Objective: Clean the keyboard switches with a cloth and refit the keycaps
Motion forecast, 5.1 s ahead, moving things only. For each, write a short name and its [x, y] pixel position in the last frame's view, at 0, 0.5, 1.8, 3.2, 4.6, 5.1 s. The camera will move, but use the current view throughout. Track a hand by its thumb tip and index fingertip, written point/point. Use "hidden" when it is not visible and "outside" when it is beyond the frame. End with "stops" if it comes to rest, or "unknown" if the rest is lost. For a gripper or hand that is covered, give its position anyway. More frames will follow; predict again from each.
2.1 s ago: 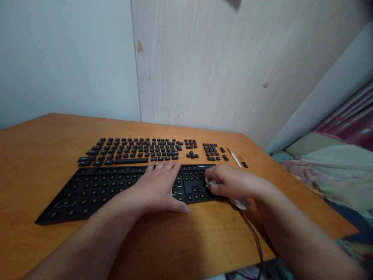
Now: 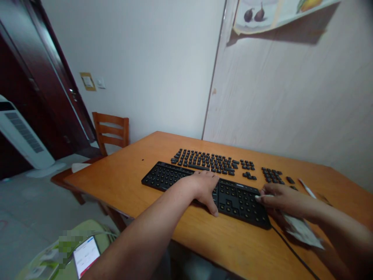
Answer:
white cleaning cloth: [294, 226] [285, 220] [234, 198] [245, 217] [204, 181] [201, 182]
black keyboard without keycaps: [199, 191] [190, 186] [189, 183] stops
left hand: [217, 218]/[221, 183] [210, 214]/[213, 177] [229, 163]/[231, 165] [262, 194]/[259, 200] [234, 176]/[232, 177] [229, 181]/[226, 180]
right hand: [260, 200]/[266, 203] [250, 195]/[256, 197] [237, 198]/[229, 185] [255, 182]/[261, 195] [242, 189]/[244, 191] [244, 190]/[244, 192]

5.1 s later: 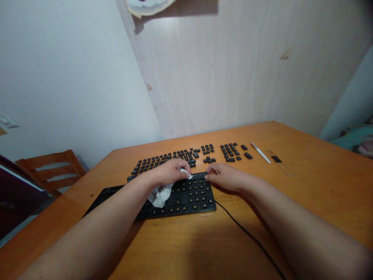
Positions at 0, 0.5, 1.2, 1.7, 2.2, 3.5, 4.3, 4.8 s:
white cleaning cloth: [162, 193] [159, 192] [165, 189] [179, 184] [162, 190] [165, 188] [178, 184] [170, 186]
left hand: [189, 177]/[189, 176] [187, 178]/[186, 176] [191, 176]/[191, 175] [203, 173]/[204, 171] [188, 178]/[188, 176] [190, 175]/[190, 174] [201, 173]/[202, 172] [193, 175]/[193, 173]
right hand: [208, 179]/[209, 180] [207, 183]/[208, 180] [208, 189]/[208, 180] stops

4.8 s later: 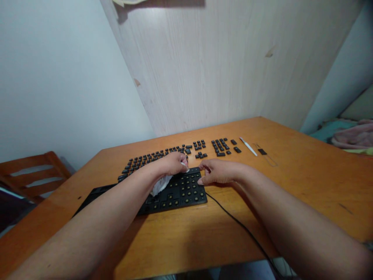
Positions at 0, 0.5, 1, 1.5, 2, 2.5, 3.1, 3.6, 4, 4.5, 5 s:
white cleaning cloth: [163, 184] [156, 187] [169, 182] [166, 183] [151, 189] [154, 186] [146, 191] [156, 189] [161, 187] [174, 182] [158, 185]
left hand: [186, 171]/[186, 169] [180, 172]/[181, 172] [191, 170]/[192, 168] [188, 171]/[188, 170] [175, 175]/[175, 173] [181, 172]/[180, 170] [171, 177]/[170, 176] [182, 173]/[181, 171] [186, 172]/[187, 171] [196, 168]/[197, 168] [182, 172]/[183, 171]

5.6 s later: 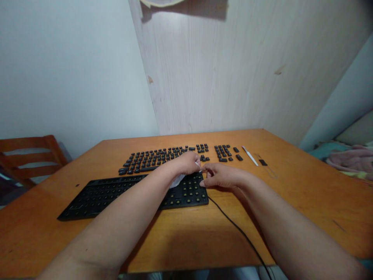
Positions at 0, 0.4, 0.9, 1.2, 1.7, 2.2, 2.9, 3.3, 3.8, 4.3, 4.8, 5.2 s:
white cleaning cloth: [177, 180] [166, 181] [163, 183] [165, 186] [170, 195] [175, 203] [172, 205] [163, 203] [161, 204] [161, 204] [161, 201] [163, 197]
left hand: [198, 170]/[199, 170] [186, 173]/[187, 171] [184, 166]/[183, 166] [185, 161]/[183, 161] [189, 166]/[183, 167] [191, 166]/[196, 168] [191, 169]/[194, 171] [182, 172]/[184, 175] [182, 179]/[184, 181] [183, 179]/[185, 181] [186, 178]/[188, 179] [186, 176]/[189, 178]
right hand: [203, 186]/[200, 177] [203, 186]/[202, 178] [204, 185]/[203, 177] [202, 179]/[202, 168] [189, 171]/[188, 173] [195, 165]/[198, 174] [198, 161]/[200, 173] [201, 170]/[203, 170] [202, 174]/[202, 173] stops

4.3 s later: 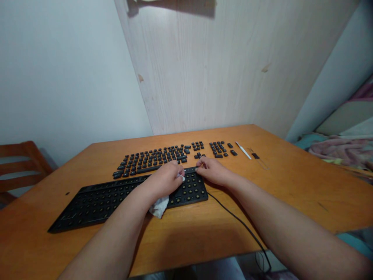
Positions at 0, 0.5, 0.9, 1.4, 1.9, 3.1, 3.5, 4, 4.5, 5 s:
white cleaning cloth: [160, 205] [161, 201] [161, 197] [167, 190] [187, 185] [208, 165] [201, 170] [203, 170] [205, 158] [207, 157]
left hand: [181, 178]/[183, 180] [184, 176]/[186, 177] [184, 174]/[187, 176] [189, 166]/[188, 166] [193, 153]/[189, 153] [195, 170]/[192, 168] [193, 160]/[190, 161] [196, 160]/[196, 160] [213, 175]/[221, 171] [217, 181]/[219, 174]
right hand: [198, 171]/[198, 170] [198, 171]/[198, 170] [198, 171]/[198, 170] [197, 171]/[198, 171] [194, 159]/[189, 169] unknown

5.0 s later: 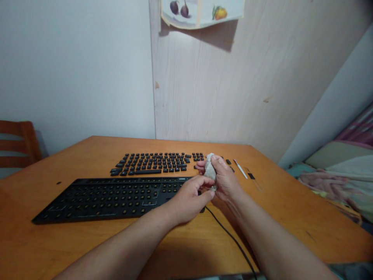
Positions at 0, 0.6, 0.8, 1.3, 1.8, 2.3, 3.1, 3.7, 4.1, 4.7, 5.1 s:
white cleaning cloth: [210, 170] [203, 179] [201, 179] [197, 173] [199, 173] [201, 174] [204, 173] [201, 180] [201, 181] [197, 182] [194, 183]
left hand: [216, 194]/[219, 187] [208, 179]/[201, 175] [205, 179]/[200, 177] [198, 174]/[194, 173] [195, 173]/[192, 171] [192, 171]/[193, 171] [190, 183]/[182, 178] [176, 214]/[174, 173] [177, 222]/[176, 179] [177, 221]/[176, 183] [177, 221]/[175, 184]
right hand: [213, 156]/[209, 158] [206, 161]/[200, 166] [203, 163]/[202, 165] [195, 179]/[192, 173] [197, 177]/[194, 174] [196, 177]/[195, 172] [199, 174]/[198, 176] [198, 183]/[198, 184] [197, 184]/[198, 186] [198, 186]/[197, 188] [195, 187]/[193, 188]

